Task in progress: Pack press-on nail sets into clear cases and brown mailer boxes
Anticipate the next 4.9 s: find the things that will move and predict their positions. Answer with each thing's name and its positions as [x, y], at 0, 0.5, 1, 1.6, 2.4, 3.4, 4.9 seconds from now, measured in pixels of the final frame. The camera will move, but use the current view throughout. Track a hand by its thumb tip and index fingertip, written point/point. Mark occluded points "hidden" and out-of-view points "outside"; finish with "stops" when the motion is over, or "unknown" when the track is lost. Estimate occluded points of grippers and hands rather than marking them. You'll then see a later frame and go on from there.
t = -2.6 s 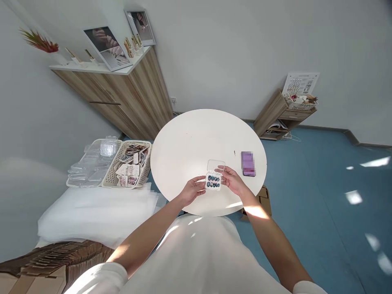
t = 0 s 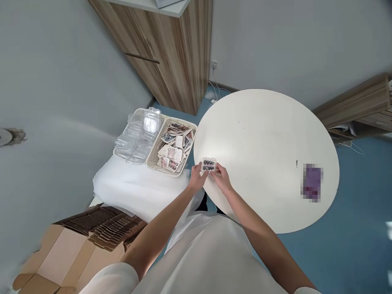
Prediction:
clear case of press-on nails: [209, 165] [205, 155] stops
white foam wrapping sheet: [141, 188] [141, 188] [141, 188] [141, 188] [141, 188] [138, 194] [252, 180]
left hand: [207, 171]/[202, 162] [202, 160]/[198, 153] [202, 163]/[197, 155] [192, 198]/[188, 189] [145, 197]/[143, 190] [144, 192]/[133, 188] [247, 199]/[249, 185]
right hand: [212, 172]/[215, 163] [208, 162]/[212, 154] [207, 164]/[214, 154] [209, 191]/[208, 178] [157, 193]/[155, 183] [147, 180]/[138, 181] [268, 185]/[273, 173]

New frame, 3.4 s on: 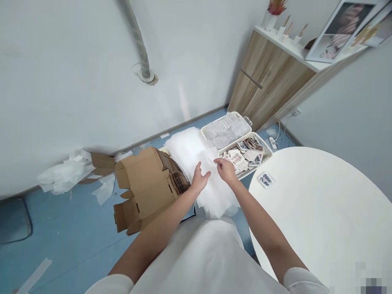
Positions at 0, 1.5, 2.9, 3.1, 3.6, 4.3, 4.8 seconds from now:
clear case of press-on nails: [266, 180] [266, 180] [266, 180] [266, 180] [283, 210] [294, 257] [291, 252]
white foam wrapping sheet: [201, 170] [292, 240] [285, 234] stops
left hand: [209, 172]/[200, 163] [283, 253]/[291, 242] [259, 185]/[257, 173] [257, 183]/[257, 175] [270, 211]/[275, 205] [283, 256]/[289, 252] [278, 256]/[287, 250]
right hand: [220, 166]/[213, 162] [315, 260]/[328, 252] [271, 198]/[274, 191] [268, 191]/[270, 185] [281, 226]/[286, 218] [294, 277]/[293, 262] [284, 261]/[289, 250]

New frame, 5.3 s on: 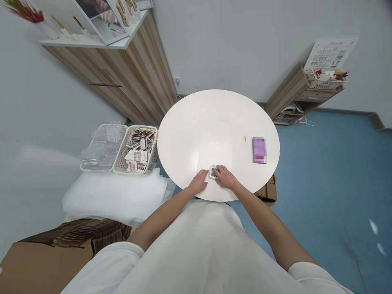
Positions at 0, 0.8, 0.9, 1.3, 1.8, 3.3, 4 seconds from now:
clear case of press-on nails: [214, 172] [215, 173] [215, 174] [215, 174] [214, 173] [216, 157] [216, 159]
white foam wrapping sheet: [214, 163] [214, 163] [214, 163] [216, 163] [215, 164] [216, 152] [215, 154]
left hand: [205, 183]/[209, 172] [205, 177]/[209, 172] [205, 177]/[209, 172] [203, 177]/[206, 174] [203, 176]/[213, 174] [205, 149]/[207, 149] [207, 159]/[209, 159]
right hand: [217, 180]/[213, 173] [217, 184]/[220, 173] [220, 185]/[224, 173] [226, 184]/[222, 184] [225, 180]/[217, 176] [230, 154]/[226, 150] [224, 159]/[223, 159]

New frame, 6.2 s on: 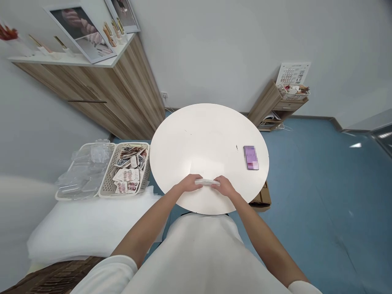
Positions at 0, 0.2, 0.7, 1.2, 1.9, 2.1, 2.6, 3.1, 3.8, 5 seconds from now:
clear case of press-on nails: hidden hidden [209, 175] [210, 175] [207, 178] [206, 178] [203, 180] [202, 180] hidden hidden
white foam wrapping sheet: [207, 180] [206, 177] [208, 173] [207, 171] [206, 177] [206, 179] [200, 179] [199, 178] [205, 173] [205, 192]
left hand: [203, 185]/[203, 180] [197, 176]/[196, 179] [197, 176]/[195, 165] [208, 190]/[213, 177] [210, 196]/[215, 182] [208, 197]/[214, 185] [196, 193]/[188, 182] [193, 183]/[189, 181] [208, 188]/[209, 187] [204, 207]/[206, 189]
right hand: [213, 186]/[214, 183] [213, 180]/[215, 181] [221, 177]/[226, 171] [217, 175]/[221, 173] [217, 180]/[216, 175] [219, 182]/[218, 174] [211, 188]/[207, 178] [210, 185]/[205, 179] [210, 178]/[208, 178] [210, 202]/[206, 192]

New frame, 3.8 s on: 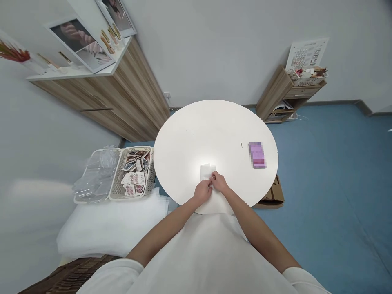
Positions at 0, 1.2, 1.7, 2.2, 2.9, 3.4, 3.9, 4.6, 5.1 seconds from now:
white foam wrapping sheet: [208, 174] [208, 194] [208, 185] [207, 182] [199, 178] [167, 162] stops
left hand: [211, 189]/[212, 188] [207, 210]/[208, 191] [202, 188]/[203, 183] [201, 184]/[199, 182] [195, 184]/[193, 182] [163, 170]/[162, 167] [164, 171]/[160, 165] [169, 196]/[168, 192] [115, 263]/[113, 254]
right hand: [213, 178]/[211, 179] [214, 204]/[210, 193] [213, 182]/[213, 185] [215, 191]/[215, 181] [205, 184]/[207, 179] [170, 171]/[174, 162] [169, 172]/[173, 161] [180, 190]/[179, 180] [130, 247]/[123, 236]

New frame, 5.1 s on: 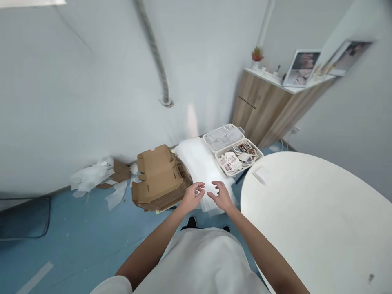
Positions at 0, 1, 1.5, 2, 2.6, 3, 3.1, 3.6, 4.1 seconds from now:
flat brown mailer box: [157, 176] [157, 174] [156, 172] [153, 169] [191, 169] [264, 210] [280, 226] [295, 253] [297, 246]
left hand: [204, 191]/[205, 185] [158, 196]/[157, 187] [155, 192]/[158, 195] [151, 192]/[157, 192] [178, 191]/[165, 175] [228, 214]/[229, 206] [240, 221]/[242, 218] [267, 237]/[268, 234] [271, 228]/[272, 219]
right hand: [209, 193]/[211, 183] [177, 174]/[177, 173] [177, 167]/[182, 163] [169, 170]/[177, 162] [216, 181]/[218, 169] [309, 254]/[311, 241] [327, 279]/[325, 263] outside outside/[319, 290]

